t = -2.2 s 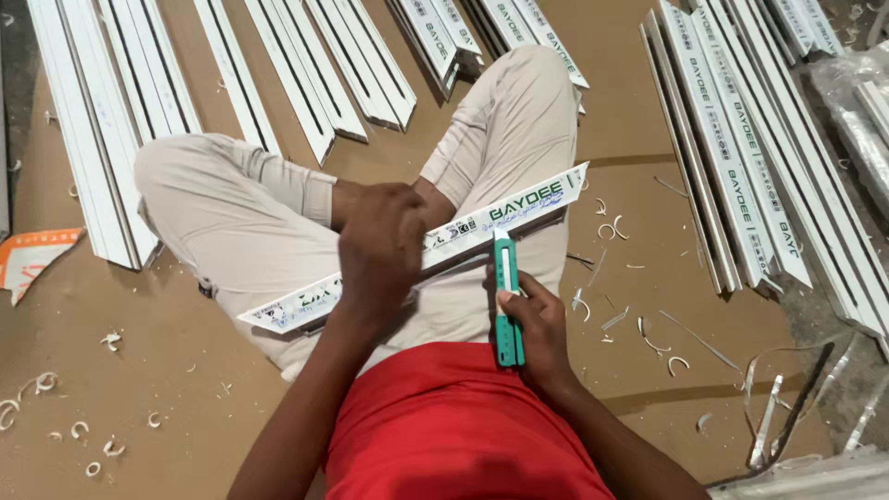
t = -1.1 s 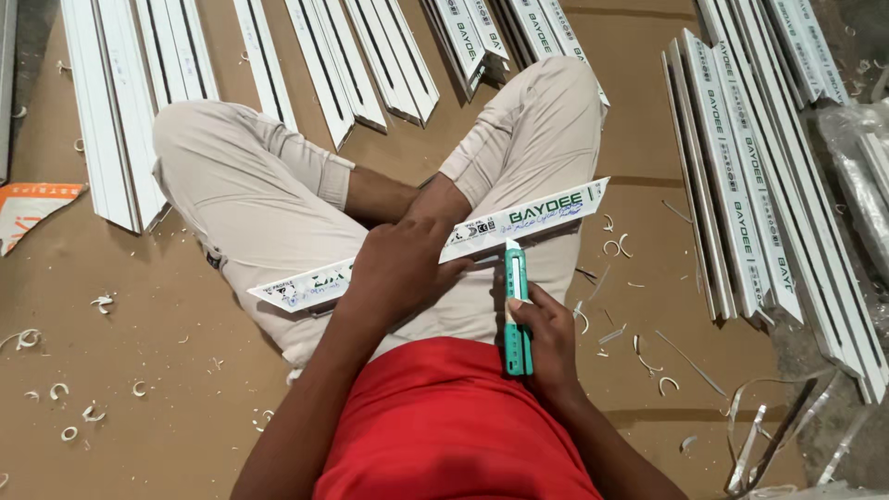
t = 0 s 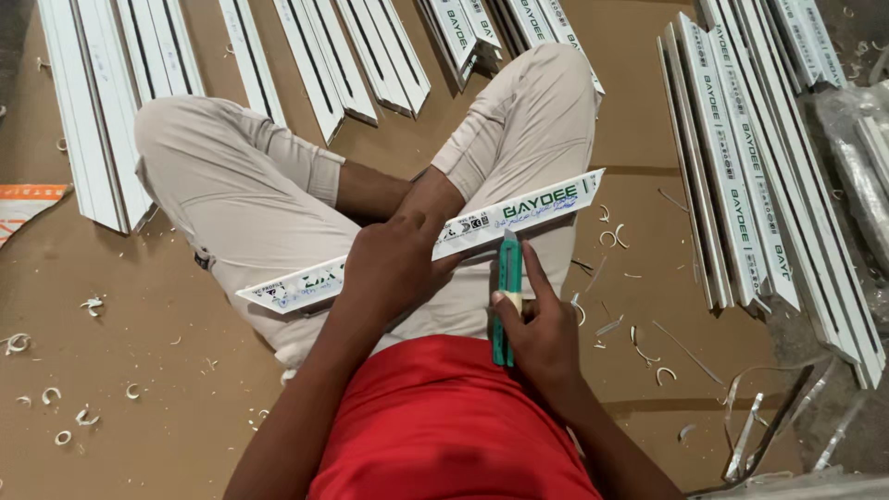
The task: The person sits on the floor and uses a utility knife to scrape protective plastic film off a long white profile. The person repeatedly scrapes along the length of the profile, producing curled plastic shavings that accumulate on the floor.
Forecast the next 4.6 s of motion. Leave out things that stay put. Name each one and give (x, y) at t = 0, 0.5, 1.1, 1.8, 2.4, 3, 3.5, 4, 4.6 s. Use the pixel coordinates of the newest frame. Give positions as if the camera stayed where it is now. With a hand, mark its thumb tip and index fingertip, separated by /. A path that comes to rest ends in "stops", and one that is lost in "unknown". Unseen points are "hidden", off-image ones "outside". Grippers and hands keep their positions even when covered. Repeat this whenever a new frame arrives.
left hand: (456, 262)/(434, 224) (459, 267)/(442, 220) (472, 267)/(456, 216) (471, 264)/(454, 212) (443, 253)/(429, 214) (443, 256)/(425, 218) (444, 254)/(428, 218) (449, 257)/(440, 210) (483, 240)/(497, 218)
right hand: (500, 299)/(530, 244) (495, 298)/(530, 239) (495, 291)/(534, 239) (488, 303)/(522, 249) (501, 294)/(514, 245) (496, 294)/(510, 246) stops

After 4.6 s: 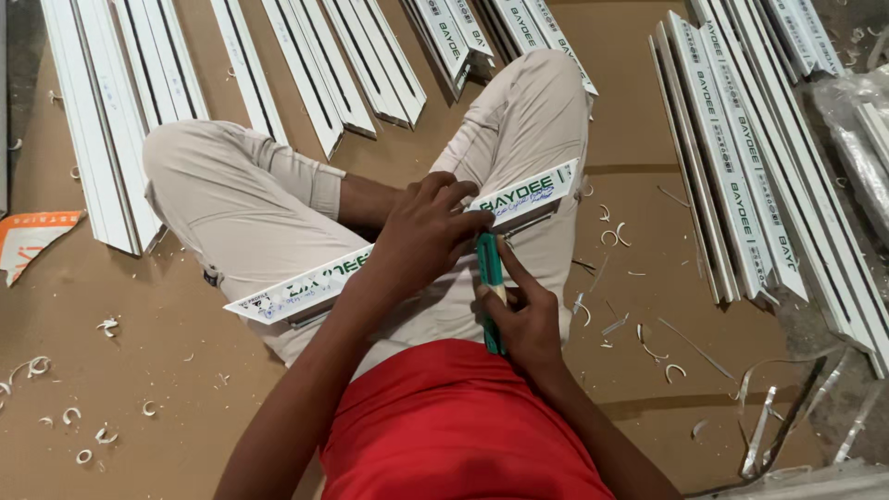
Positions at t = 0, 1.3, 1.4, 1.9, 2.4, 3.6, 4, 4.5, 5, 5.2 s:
green utility knife: (492, 290) (509, 301) (508, 301) (505, 298) (504, 299) (506, 296) (502, 291) (506, 298) (516, 296) (514, 295)
left hand: (476, 241)/(487, 218) (458, 261)/(442, 189) (461, 259)/(443, 187) (454, 258)/(431, 178) (465, 219)/(445, 189) (472, 243)/(440, 177) (472, 246)/(438, 177) (470, 251)/(437, 185) (474, 236)/(472, 222) (475, 236)/(470, 228)
right hand: (483, 292)/(502, 239) (503, 300)/(508, 251) (501, 299)/(507, 249) (497, 295)/(504, 247) (499, 294)/(506, 247) (502, 292)/(508, 246) (498, 286)/(507, 240) (501, 294)/(509, 247) (515, 294)/(523, 249) (510, 295)/(522, 248)

